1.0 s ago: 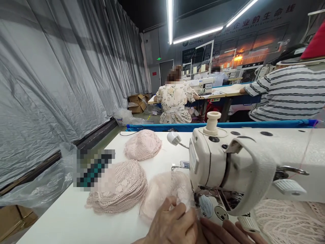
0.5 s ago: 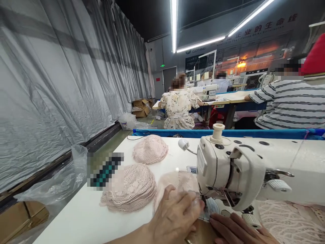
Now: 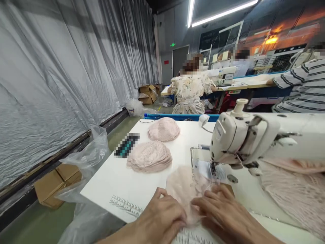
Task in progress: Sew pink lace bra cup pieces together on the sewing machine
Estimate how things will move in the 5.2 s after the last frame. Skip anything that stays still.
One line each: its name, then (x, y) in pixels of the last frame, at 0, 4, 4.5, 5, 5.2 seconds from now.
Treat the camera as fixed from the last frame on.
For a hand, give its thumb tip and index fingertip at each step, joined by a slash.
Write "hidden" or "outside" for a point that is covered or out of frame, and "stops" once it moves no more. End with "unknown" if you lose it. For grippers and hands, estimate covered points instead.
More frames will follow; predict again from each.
pink lace bra cup with sheer lining: (187, 192) outside outside outside outside
pink lace bra cup with sheer lining: (297, 195) outside outside outside outside
left hand: (184, 223)/(184, 225) outside outside outside outside

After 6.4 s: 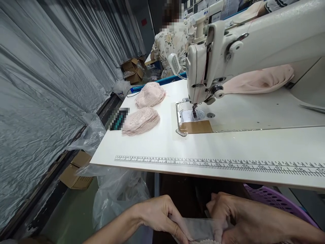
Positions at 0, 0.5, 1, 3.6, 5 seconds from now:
pink lace bra cup with sheer lining: (200, 233) (198, 229) (201, 227) (196, 222) (196, 232)
pink lace bra cup with sheer lining: (202, 235) (200, 231) (203, 229) (198, 224) (198, 233)
left hand: outside/(196, 243) (199, 237)/(198, 229) outside/(193, 224) (197, 240)/(197, 210) (195, 235)/(192, 231)
right hand: outside outside/(215, 243) (213, 243)/(217, 237) (213, 237)/(209, 229) (212, 242)/(213, 238)

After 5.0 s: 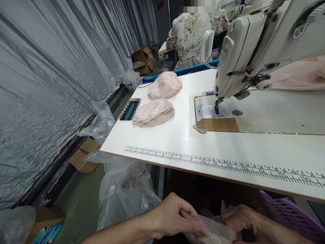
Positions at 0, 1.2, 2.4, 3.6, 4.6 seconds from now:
pink lace bra cup with sheer lining: (211, 233) (206, 237) (209, 238) (212, 236) (220, 233)
pink lace bra cup with sheer lining: (213, 235) (207, 240) (208, 242) (216, 240) (221, 237)
left hand: (214, 238)/(206, 231) (207, 241)/(205, 234) (205, 237)/(202, 231) outside/(206, 237) outside/(212, 240)
right hand: outside/(228, 242) outside outside outside outside

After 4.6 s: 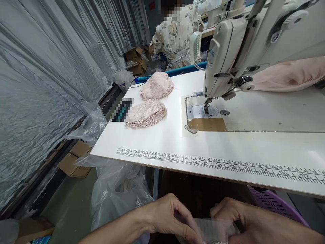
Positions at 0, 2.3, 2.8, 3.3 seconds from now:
pink lace bra cup with sheer lining: (211, 233) (204, 185) (219, 135) (211, 144)
pink lace bra cup with sheer lining: (213, 235) (254, 155) (296, 121) (296, 121)
left hand: outside/(204, 240) (227, 170)/(199, 170) (238, 103)/(208, 118) (202, 162)/(201, 160)
right hand: outside (319, 105)/(287, 123) (236, 131)/(236, 138) (221, 150)/(215, 154)

